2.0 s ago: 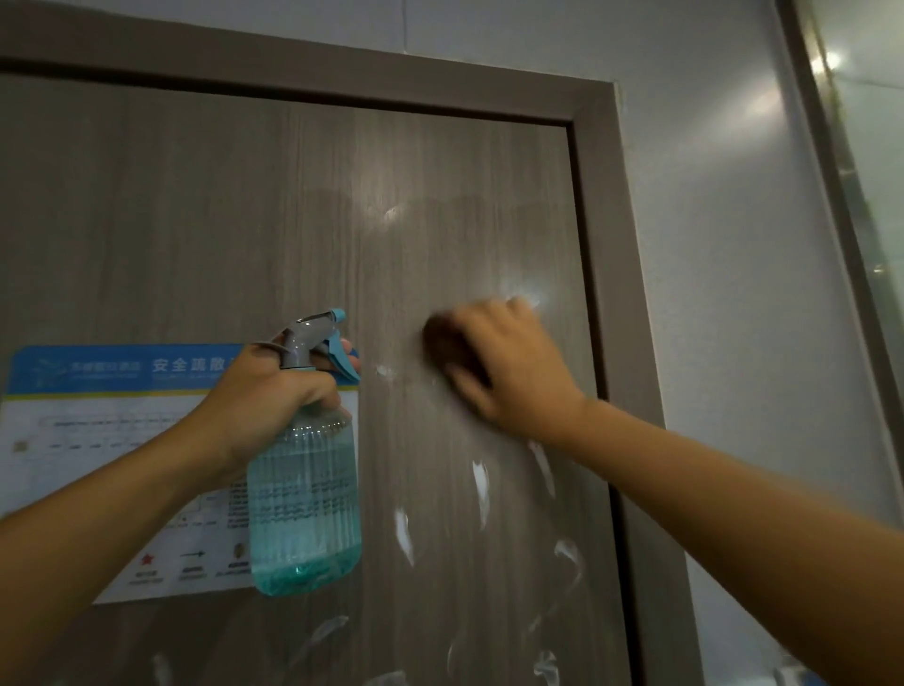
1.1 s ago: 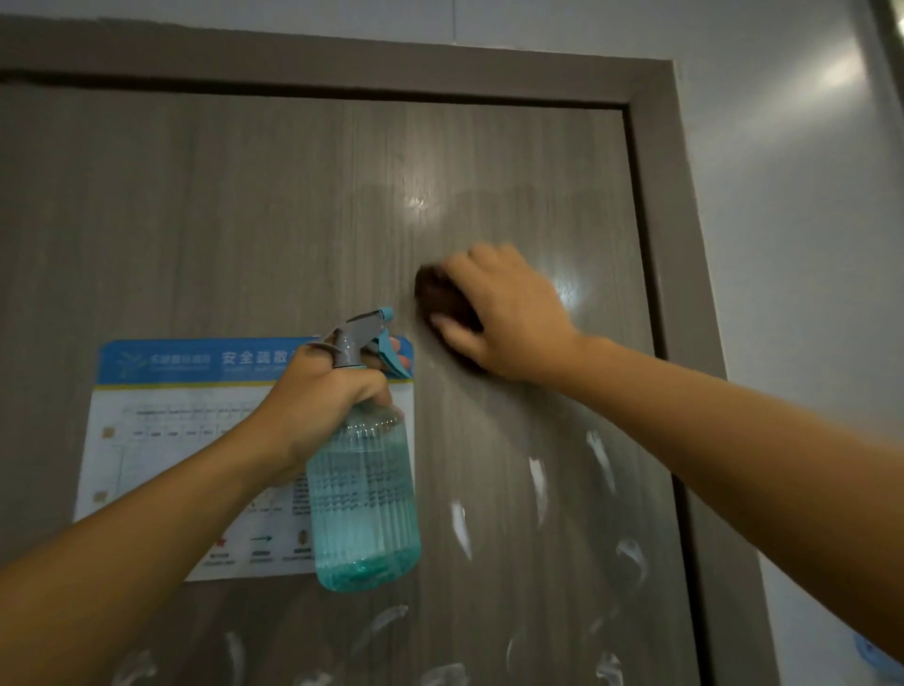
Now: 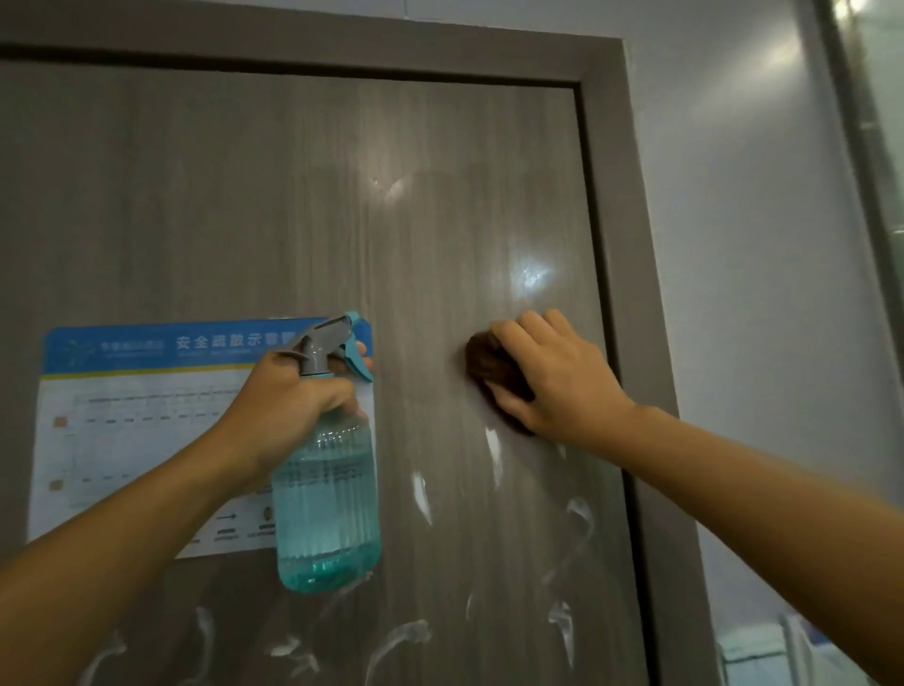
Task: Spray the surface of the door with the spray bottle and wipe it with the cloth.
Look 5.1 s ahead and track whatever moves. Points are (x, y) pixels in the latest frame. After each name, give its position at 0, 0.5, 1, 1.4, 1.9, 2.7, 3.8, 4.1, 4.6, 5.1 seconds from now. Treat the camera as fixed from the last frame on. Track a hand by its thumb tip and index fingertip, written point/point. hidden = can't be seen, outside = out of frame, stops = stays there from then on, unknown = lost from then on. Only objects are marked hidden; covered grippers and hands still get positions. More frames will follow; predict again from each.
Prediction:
teal spray bottle: (326, 475) (496, 600) (519, 625) (414, 535) (341, 491) (437, 666) (312, 564) (290, 551) stops
dark brown cloth: (496, 371) (625, 356) (614, 337) (559, 463) (556, 372) (529, 429) (473, 508) (457, 446) (426, 555) (424, 537)
left hand: (354, 407)/(371, 372) (526, 510)/(529, 485) (542, 526)/(541, 505) (438, 451)/(444, 406) (376, 432)/(392, 382) (478, 565)/(472, 541) (355, 489)/(369, 448) (340, 484)/(361, 438) (336, 486)/(360, 442) (336, 489)/(361, 446)
right hand: (488, 383)/(496, 344) (608, 363)/(633, 327) (597, 340)/(617, 300) (551, 473)/(554, 428) (542, 374)/(564, 348) (527, 434)/(547, 397) (468, 517)/(477, 476) (450, 466)/(463, 420) (440, 573)/(421, 517) (434, 552)/(428, 501)

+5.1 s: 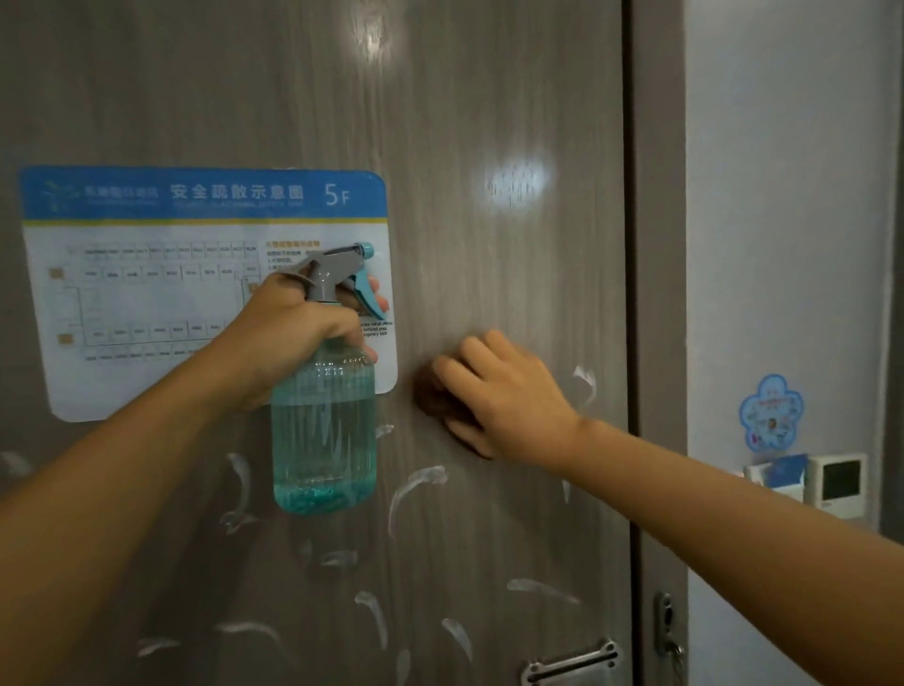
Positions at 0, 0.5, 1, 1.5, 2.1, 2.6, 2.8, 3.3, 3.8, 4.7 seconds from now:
teal spray bottle: (325, 400) (497, 523) (550, 538) (523, 547) (519, 607) (522, 620) (538, 627) (545, 608) (511, 593) (479, 612)
dark brown cloth: (441, 396) (629, 298) (609, 293) (583, 410) (567, 447) (560, 486) (580, 463) (574, 477) (609, 368) (574, 438)
left hand: (359, 346)/(381, 305) (533, 445)/(517, 422) (566, 459)/(561, 439) (538, 470)/(544, 430) (543, 521)/(545, 463) (548, 527)/(553, 467) (559, 541)/(566, 492) (548, 520)/(555, 479) (529, 513)/(537, 457) (498, 530)/(505, 473)
right hand: (450, 409)/(444, 364) (620, 299)/(641, 262) (600, 298)/(612, 255) (578, 419)/(589, 376) (564, 453)/(574, 412) (540, 493)/(559, 459) (552, 448)/(580, 435) (552, 483)/(556, 428) (594, 394)/(619, 334) (562, 458)/(570, 419)

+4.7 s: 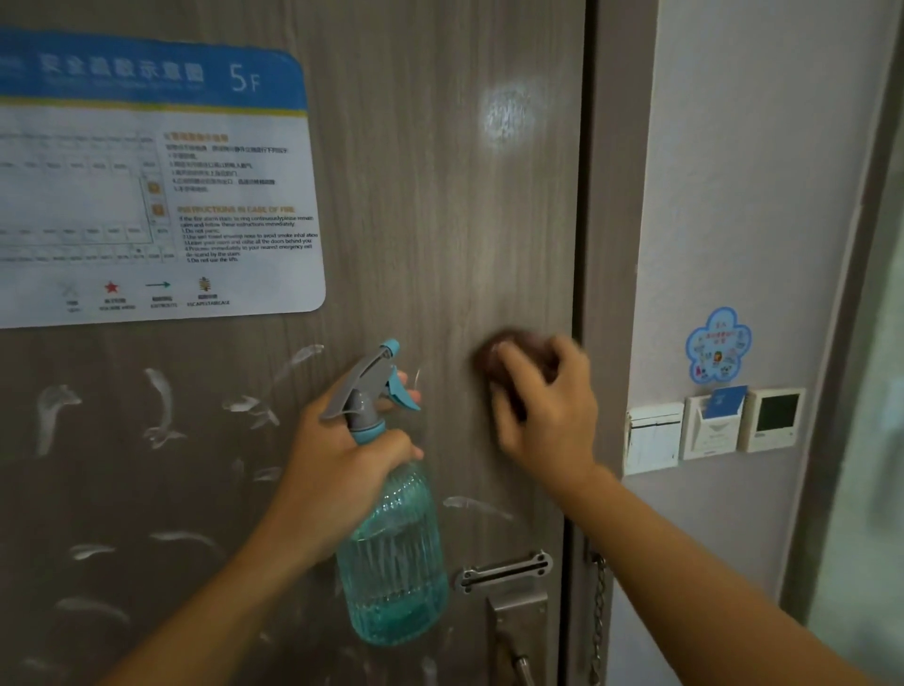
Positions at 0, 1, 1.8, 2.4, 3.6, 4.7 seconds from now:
teal spray bottle: (387, 518) (344, 584) (310, 585) (268, 601) (165, 621) (162, 606)
dark brown cloth: (513, 364) (484, 366) (430, 420) (440, 368) (343, 459) (326, 338)
left hand: (417, 445)/(422, 388) (371, 474)/(374, 455) (346, 462)/(344, 451) (301, 466)/(301, 479) (215, 503)/(216, 483) (200, 462)/(202, 462)
right hand: (500, 383)/(510, 344) (466, 381)/(476, 343) (423, 444)/(422, 404) (420, 389)/(440, 347) (330, 489)/(333, 445) (314, 351)/(329, 317)

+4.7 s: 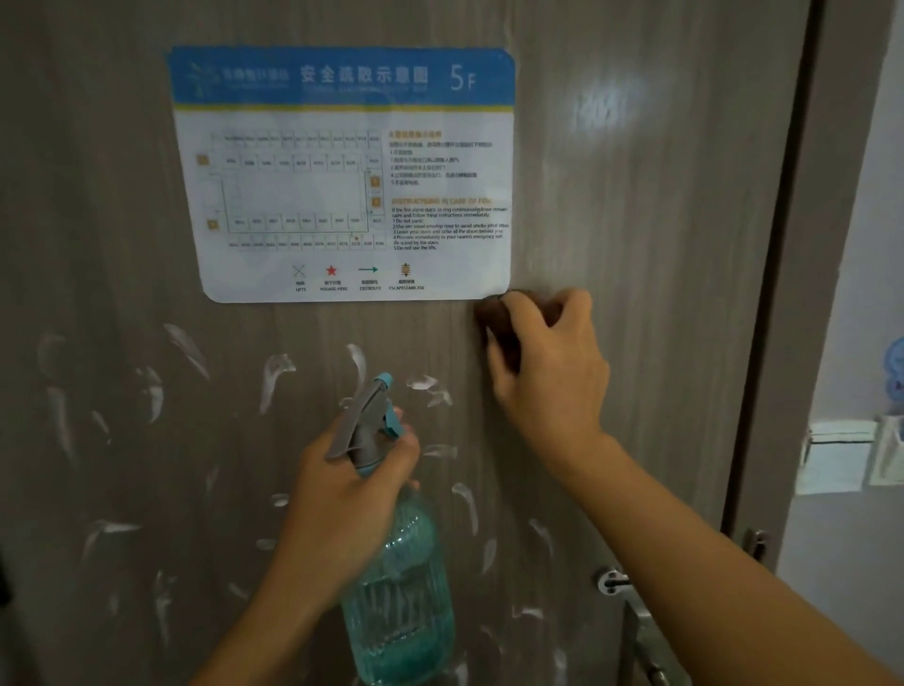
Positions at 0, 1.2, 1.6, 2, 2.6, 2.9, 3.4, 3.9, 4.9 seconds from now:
teal spray bottle: (391, 556) (293, 563) (305, 560) (318, 577) (311, 560) (303, 556) (227, 536) (177, 535) (224, 557)
dark brown cloth: (506, 325) (418, 418) (423, 417) (462, 434) (478, 382) (483, 386) (403, 340) (374, 346) (506, 388)
left hand: (411, 431)/(413, 432) (330, 444)/(333, 434) (340, 445)/(343, 434) (350, 454)/(350, 444) (332, 433)/(333, 442) (324, 431)/(326, 439) (256, 415)/(259, 410) (217, 414)/(222, 408) (256, 438)/(261, 428)
right hand: (494, 338)/(509, 306) (405, 439)/(412, 395) (411, 437)/(415, 394) (443, 450)/(456, 409) (463, 383)/(482, 355) (466, 392)/(485, 357) (388, 337)/(405, 316) (359, 347)/(373, 322) (506, 369)/(519, 351)

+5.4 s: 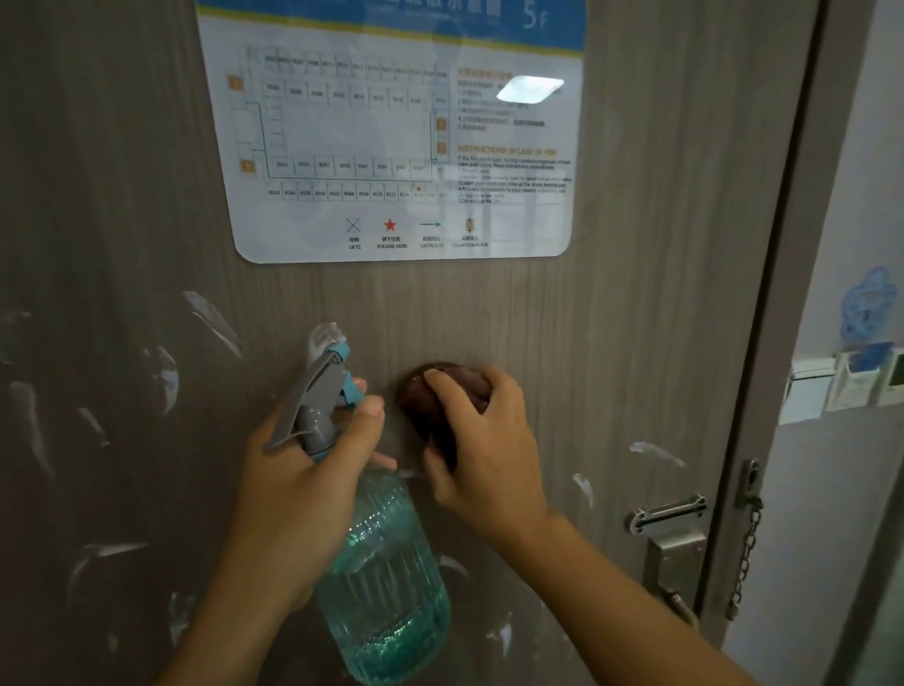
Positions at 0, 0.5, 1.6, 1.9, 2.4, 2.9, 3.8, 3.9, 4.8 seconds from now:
teal spray bottle: (370, 537) (420, 561) (400, 555) (396, 558) (348, 533) (342, 503) (286, 570) (290, 562) (155, 576)
dark brown cloth: (436, 403) (487, 395) (546, 340) (453, 417) (430, 401) (433, 395) (464, 309) (455, 313) (327, 364)
left hand: (386, 390)/(377, 382) (436, 448)/(432, 415) (406, 429)/(412, 421) (396, 427)/(397, 413) (344, 399)/(349, 386) (331, 376)/(333, 361) (321, 418)/(318, 444) (317, 418)/(317, 435) (193, 437)/(192, 424)
right hand: (430, 448)/(434, 376) (456, 383)/(505, 359) (518, 340)/(557, 316) (432, 446)/(450, 396) (415, 434)/(432, 368) (418, 425)/(425, 369) (444, 308)/(473, 275) (431, 312)/(459, 279) (301, 376)/(326, 335)

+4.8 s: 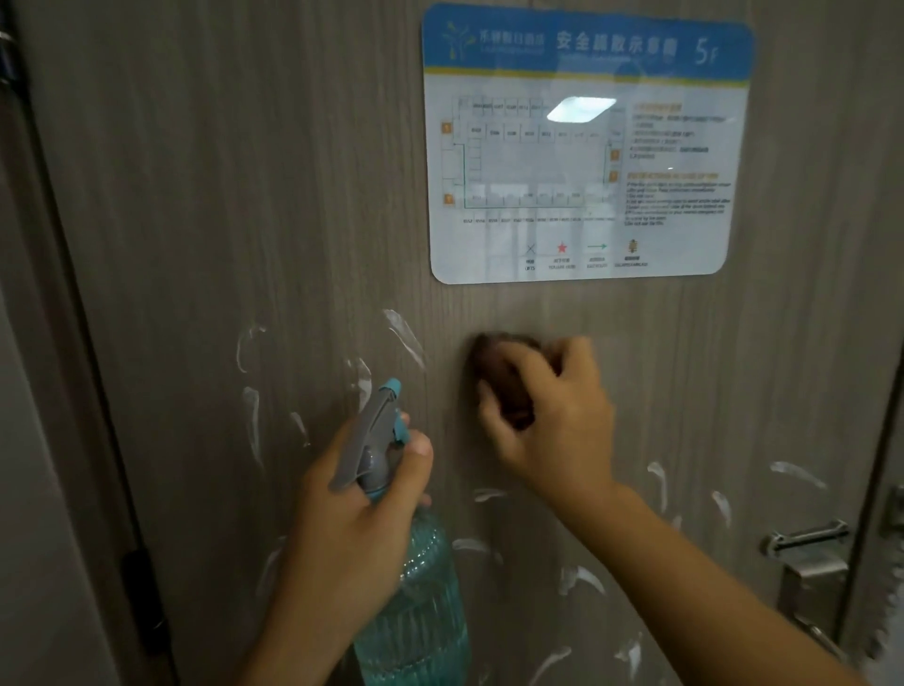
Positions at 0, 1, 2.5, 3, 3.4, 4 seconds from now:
teal spray bottle: (405, 563) (397, 571) (262, 629) (252, 599) (241, 623) (205, 653)
dark brown cloth: (506, 376) (508, 399) (428, 319) (414, 320) (356, 386) (336, 325)
left hand: (418, 439)/(417, 427) (402, 440)/(400, 427) (283, 492)/(281, 480) (270, 468)/(270, 451) (252, 474)/(251, 469) (216, 494)/(213, 491)
right hand: (485, 387)/(501, 349) (485, 413)/(511, 368) (403, 326)/(429, 285) (394, 334)/(411, 291) (344, 414)/(351, 353) (308, 326)/(336, 293)

